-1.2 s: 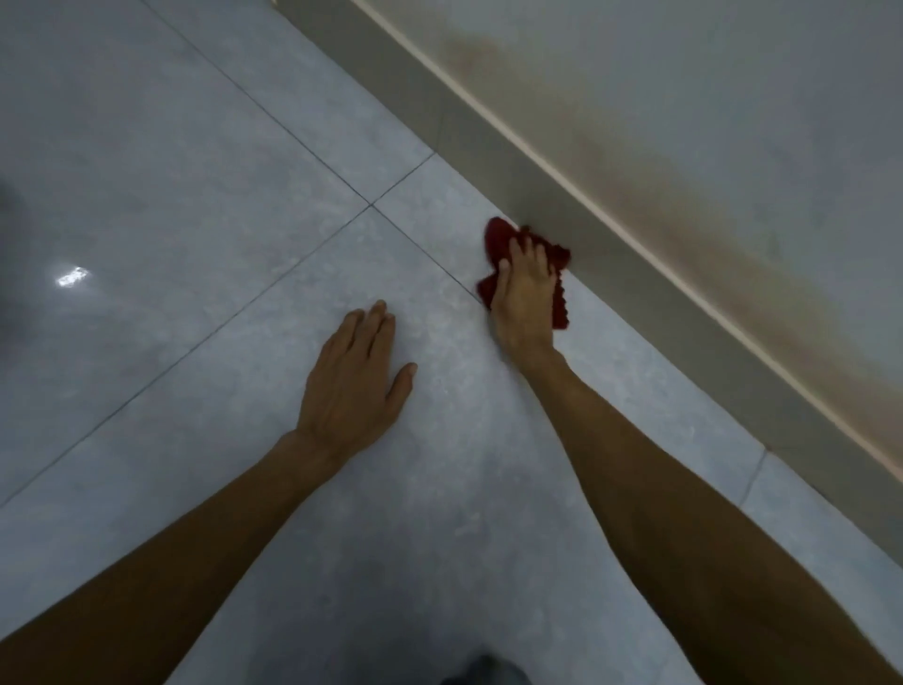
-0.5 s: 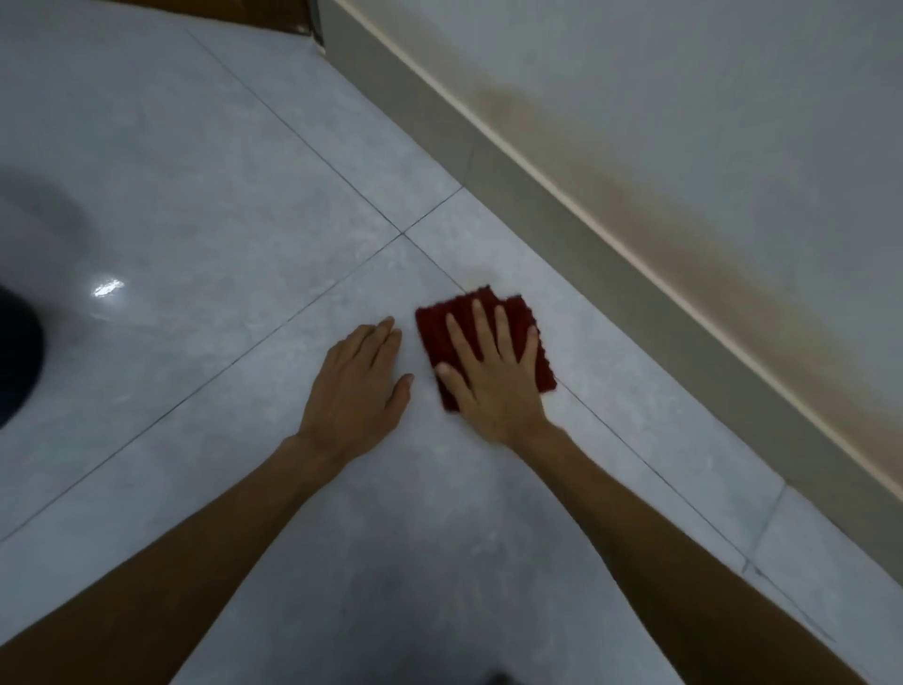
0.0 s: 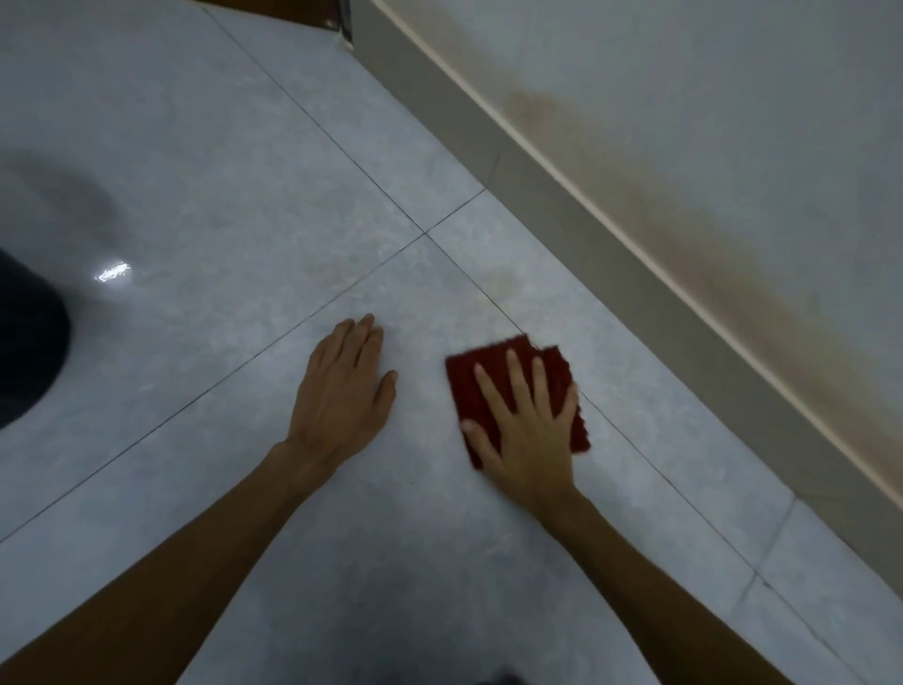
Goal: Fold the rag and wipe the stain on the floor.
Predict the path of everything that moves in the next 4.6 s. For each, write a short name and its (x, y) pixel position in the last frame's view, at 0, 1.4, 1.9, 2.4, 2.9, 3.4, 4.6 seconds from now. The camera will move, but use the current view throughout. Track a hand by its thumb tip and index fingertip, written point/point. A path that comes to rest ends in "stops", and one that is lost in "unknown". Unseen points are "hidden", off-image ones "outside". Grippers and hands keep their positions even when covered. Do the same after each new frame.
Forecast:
dark red rag: (516, 401) (528, 280) (489, 322) (408, 213) (500, 411) (380, 496) (526, 542)
left hand: (388, 373)/(370, 333) (363, 379)/(341, 341) (338, 380)/(316, 342) (264, 387)/(238, 349) (289, 449)/(276, 405) (284, 471)/(276, 424) (431, 473)/(427, 418)
right hand: (472, 417)/(486, 367) (510, 273)/(509, 254) (470, 330)/(461, 303) (381, 210)/(377, 195) (488, 421)/(470, 395) (365, 514)/(344, 482) (516, 551)/(499, 516)

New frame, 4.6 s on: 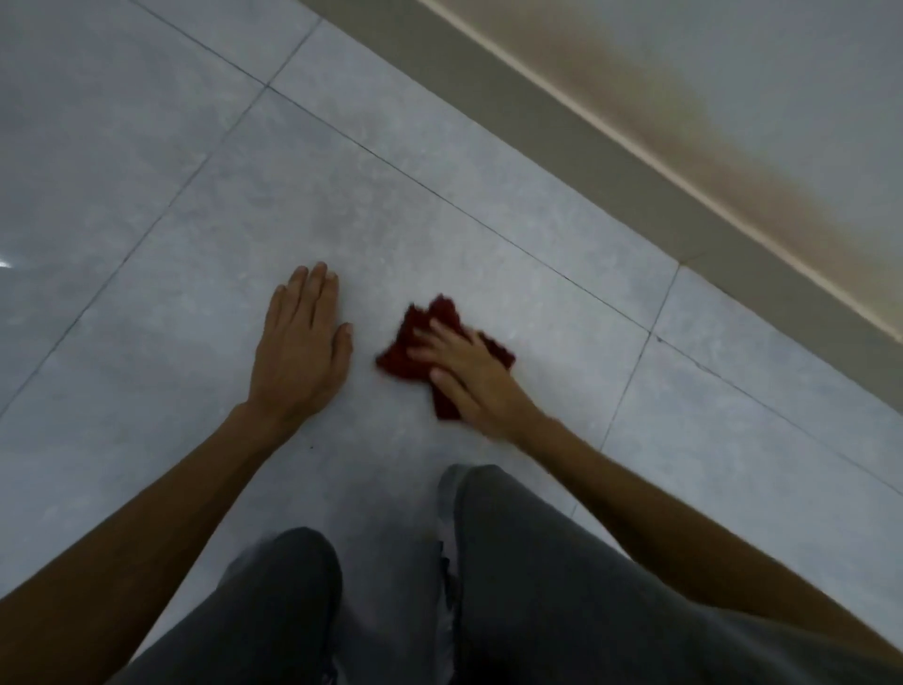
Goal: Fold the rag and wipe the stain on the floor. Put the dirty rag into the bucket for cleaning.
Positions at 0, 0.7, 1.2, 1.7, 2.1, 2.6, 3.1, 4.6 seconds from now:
dark red rag: (444, 356) (548, 415) (554, 317) (531, 352) (552, 307) (284, 330) (264, 340) outside
left hand: (343, 323)/(324, 276) (404, 349)/(388, 298) (418, 356)/(404, 301) (404, 341)/(386, 289) (335, 345)/(305, 299) (203, 363)/(174, 324) (219, 345)/(195, 325) unknown
right hand: (436, 365)/(416, 343) (540, 423)/(527, 393) (547, 317)/(536, 292) (524, 350)/(519, 322) (541, 299)/(539, 274) (262, 348)/(247, 319) (240, 361)/(245, 305) outside

